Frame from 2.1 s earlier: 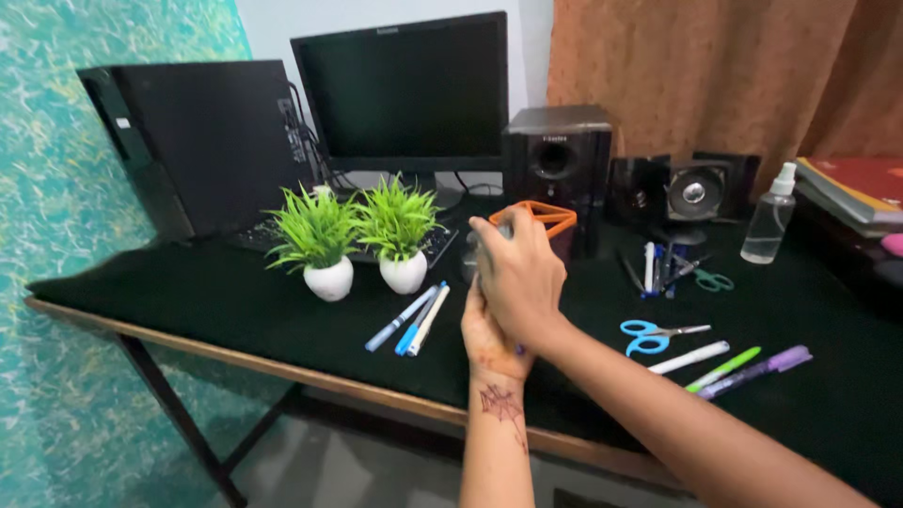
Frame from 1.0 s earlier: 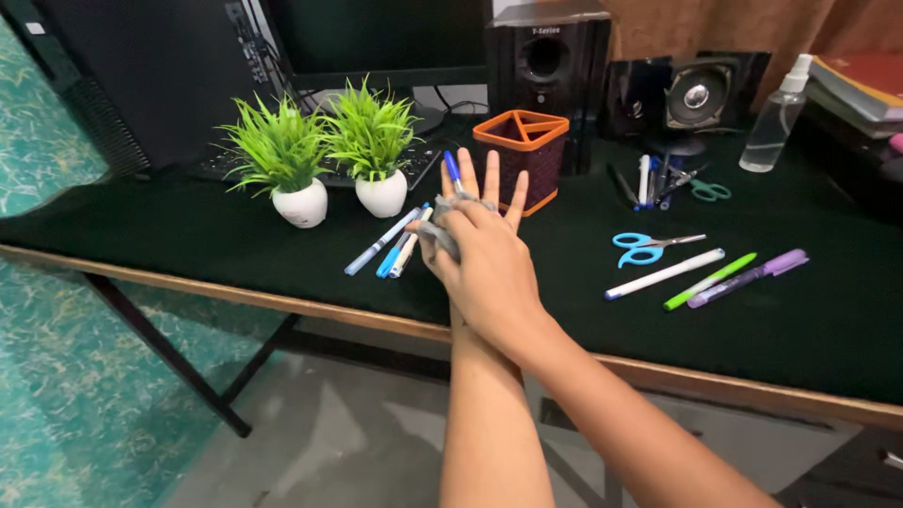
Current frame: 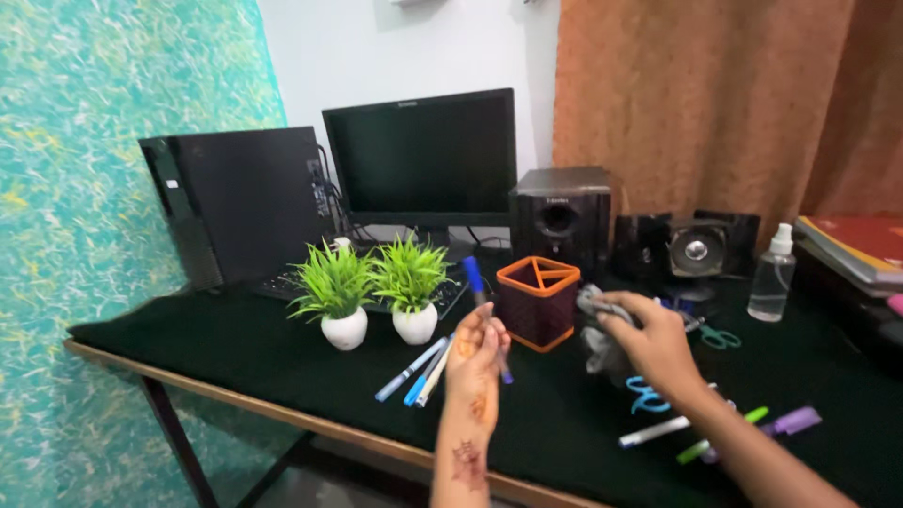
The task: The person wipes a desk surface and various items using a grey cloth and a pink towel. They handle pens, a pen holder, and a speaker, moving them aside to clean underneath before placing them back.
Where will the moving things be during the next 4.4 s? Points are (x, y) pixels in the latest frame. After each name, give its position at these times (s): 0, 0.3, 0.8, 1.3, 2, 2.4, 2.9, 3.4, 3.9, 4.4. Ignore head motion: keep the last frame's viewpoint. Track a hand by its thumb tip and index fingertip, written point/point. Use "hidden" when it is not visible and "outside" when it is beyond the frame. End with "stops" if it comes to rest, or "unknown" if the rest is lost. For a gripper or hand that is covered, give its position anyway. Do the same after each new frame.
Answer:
grey cloth: (600, 336) (601, 349) (595, 342) (715, 307) (554, 359) (498, 301) (520, 410) (538, 323) (532, 362) (570, 378)
clear pen with blue cap: (487, 319) (449, 343) (440, 381) stops
white pen: (663, 428) (663, 428) (663, 428) (663, 428) (545, 311) (535, 391) (502, 342) (533, 391) (510, 350) (477, 313)
left hand: (494, 327)/(490, 307) (463, 348)/(467, 341) (420, 372)/(460, 364) (670, 409)/(671, 401) (536, 322)/(550, 304) (476, 336)/(520, 303) (481, 337)/(499, 305) (541, 341)/(548, 328) (491, 329)/(509, 300) (494, 319)/(499, 301)
right hand: (603, 320)/(600, 300) (602, 334)/(596, 313) (596, 328)/(591, 307) (739, 286)/(749, 280) (561, 357)/(551, 333) (505, 304)/(505, 284) (526, 394)/(510, 368) (510, 289)/(530, 281) (536, 300)/(534, 312) (564, 307)/(563, 323)

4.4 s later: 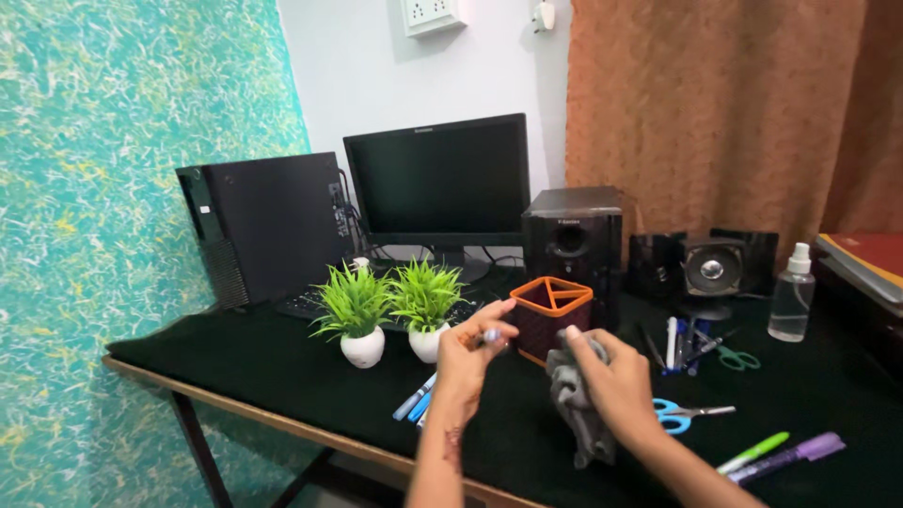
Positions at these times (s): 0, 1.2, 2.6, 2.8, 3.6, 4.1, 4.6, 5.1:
grey cloth: (578, 402) (564, 412) (563, 417) (563, 417) (565, 415) (718, 340) (681, 335) (559, 387)
white pen: (488, 337) (453, 375) stops
blue-handled scissors: (684, 415) (684, 415) (684, 415) (684, 415) (684, 415) (682, 416) (623, 364) (535, 359)
bunch of light blue and white pens: (418, 401) (447, 365) (434, 379) (435, 379) (449, 371) (451, 379) stops
left hand: (505, 343)/(509, 325) (468, 395)/(440, 355) (421, 424)/(402, 354) (423, 422)/(408, 357) (451, 398)/(431, 360) (659, 418)/(649, 395) (639, 354)/(631, 361) (523, 329)/(555, 325)
right hand: (572, 332)/(572, 348) (545, 359)/(552, 363) (545, 366)/(554, 371) (544, 367)/(554, 371) (544, 364)/(554, 369) (769, 287)/(750, 302) (718, 290)/(715, 297) (560, 390)/(560, 370)

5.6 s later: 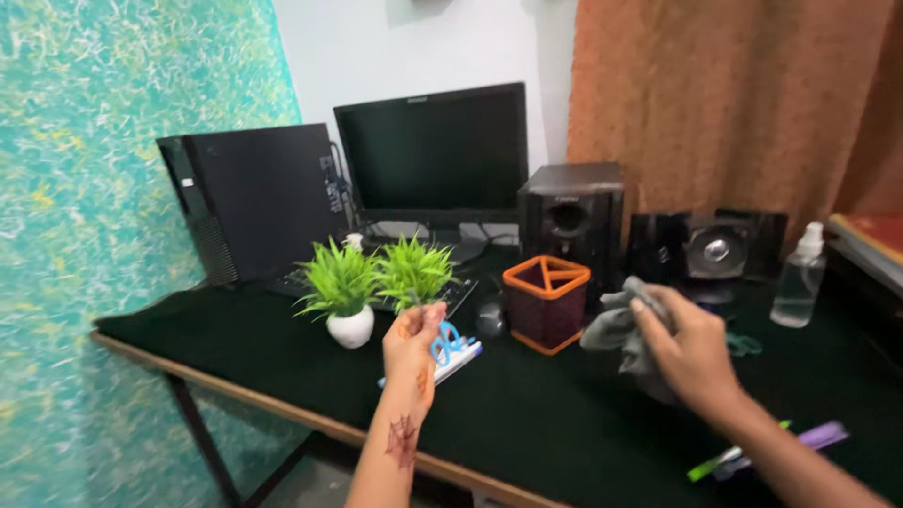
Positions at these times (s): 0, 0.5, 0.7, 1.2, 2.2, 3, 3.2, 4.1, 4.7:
grey cloth: (624, 333) (620, 361) (622, 366) (676, 324) (603, 348) (592, 331) (620, 331) (558, 355) (496, 323)
green pen: (731, 454) (731, 454) (731, 454) (731, 454) (582, 361) (592, 359) (575, 352) (477, 341) (467, 317)
purple pen: (790, 447) (790, 447) (790, 447) (790, 447) hidden (619, 339) (649, 338) (527, 393) (510, 417)
left hand: (432, 313)/(433, 309) (429, 335)/(415, 329) (439, 345)/(432, 347) (546, 371)/(532, 356) (596, 371)/(593, 369) (615, 372)/(607, 373) (583, 356)/(595, 358) (493, 331)/(495, 327) (485, 321)/(511, 301)
right hand: (634, 307)/(640, 287) (625, 327)/(628, 308) (628, 337)/(627, 317) (697, 287)/(708, 273) (587, 348)/(596, 319) (607, 325)/(592, 320) (630, 300)/(621, 306) (560, 354)/(562, 345) (496, 342)/(499, 307)

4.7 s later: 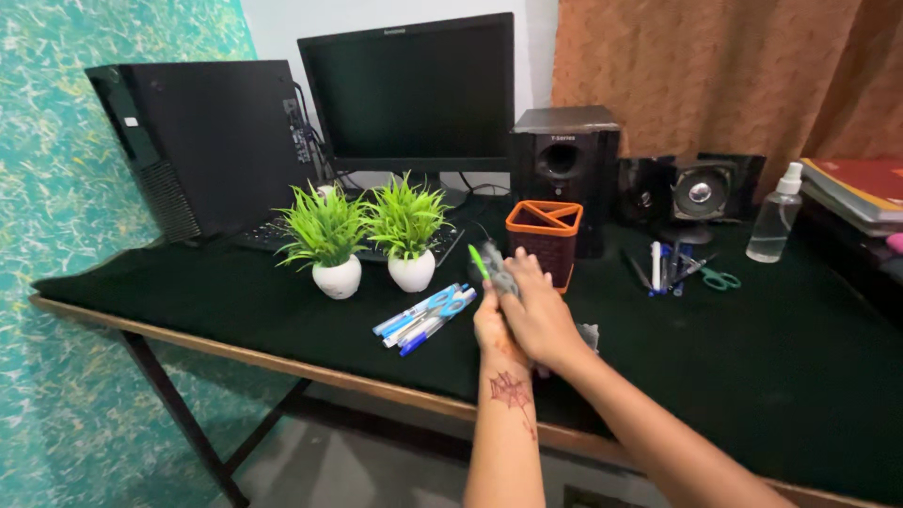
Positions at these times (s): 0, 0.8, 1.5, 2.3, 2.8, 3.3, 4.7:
grey cloth: (502, 277) (584, 332) (561, 334) (490, 290) (546, 333) (466, 295) (622, 332)
green pen: (481, 268) (492, 295) (483, 286) (468, 267) (458, 294) (392, 304) (551, 321)
purple pen: (540, 367) (513, 336) (511, 327) (495, 308) (483, 294) (415, 332) (419, 327)
left hand: (487, 275)/(513, 255) (504, 275)/(510, 285) (493, 268)/(500, 275) (481, 281)/(501, 258) (461, 280)/(457, 265) (397, 334)/(384, 327) (542, 283)/(528, 270)
right hand: (504, 295)/(505, 260) (594, 286)/(585, 302) (554, 317)/(571, 308) (479, 302)/(491, 271) (541, 354)/(550, 335) (468, 305)/(469, 282) (625, 254)/(601, 263)

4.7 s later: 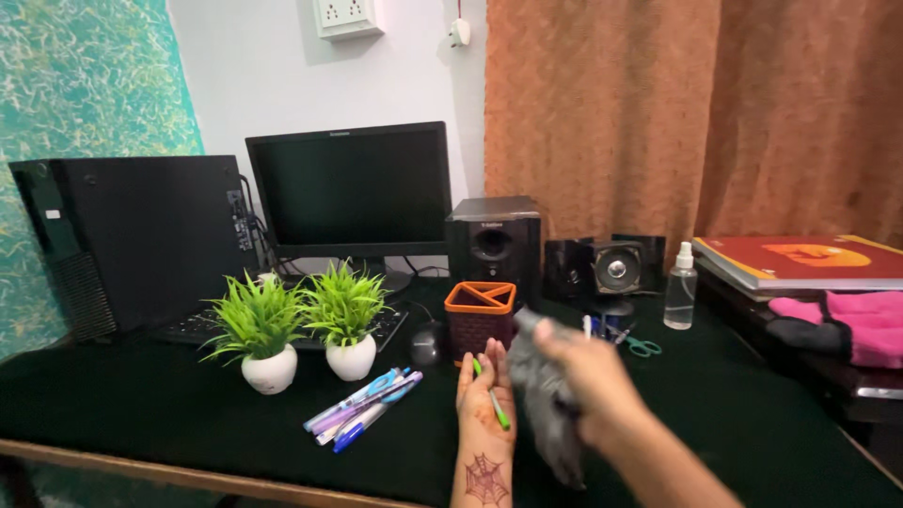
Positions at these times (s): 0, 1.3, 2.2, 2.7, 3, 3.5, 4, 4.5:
grey cloth: (547, 398) (553, 411) (440, 363) (453, 424) (522, 457) (523, 416) (496, 393) (507, 383)
green pen: (491, 394) (504, 371) (482, 428) (462, 366) (491, 421) (469, 379) (358, 383) (371, 392)
left hand: (481, 358)/(470, 346) (417, 374)/(461, 330) (420, 366)/(451, 336) (411, 373)/(443, 326) (447, 363)/(464, 348) (411, 365)/(416, 356) (334, 396)/(329, 386) (351, 409)/(342, 398)
right hand: (542, 326)/(525, 335) (545, 384)/(544, 363) (433, 346)/(440, 337) (454, 435)/(462, 408) (509, 451)/(515, 433) (527, 412)/(514, 382) (504, 403)/(487, 369) (506, 383)/(507, 362)

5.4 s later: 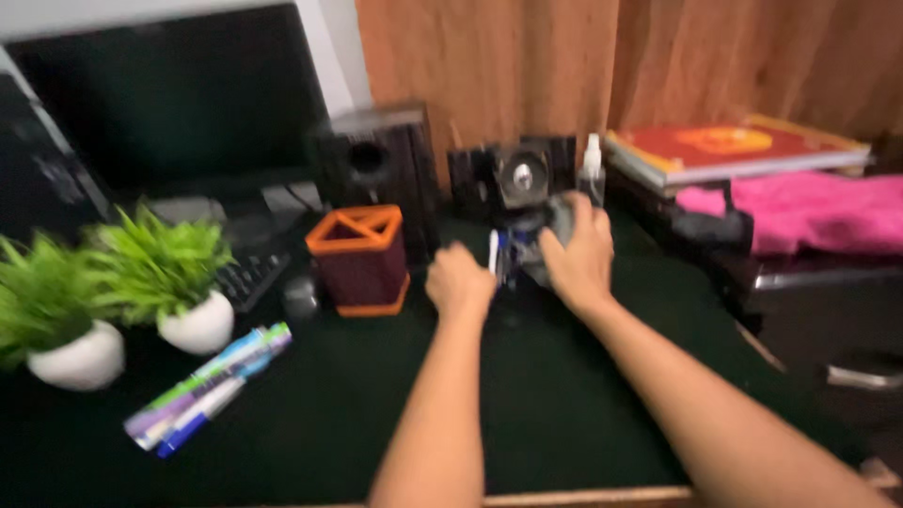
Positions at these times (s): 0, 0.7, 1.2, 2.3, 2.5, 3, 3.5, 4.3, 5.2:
grey cloth: (547, 240) (470, 209) (481, 226) (434, 247) (458, 230) (434, 245) (462, 229) (445, 267) (432, 234)
black pen: hidden (461, 226) (478, 246) (480, 271) (480, 276) (480, 285) (480, 295) hidden hidden
left hand: (484, 271)/(464, 263) (447, 218)/(462, 207) (463, 231)/(456, 202) (426, 227)/(439, 215) (425, 216)/(470, 207) (392, 236)/(441, 219) (422, 224)/(487, 216) (426, 247)/(439, 238) (428, 242)/(456, 237)
right hand: (546, 234)/(565, 199) (474, 193)/(488, 179) (463, 220)/(475, 209) (437, 226)/(443, 209) (458, 220)/(457, 203) (428, 249)/(427, 230) (463, 212)/(464, 204) (423, 266)/(451, 245) (421, 275)/(412, 219)

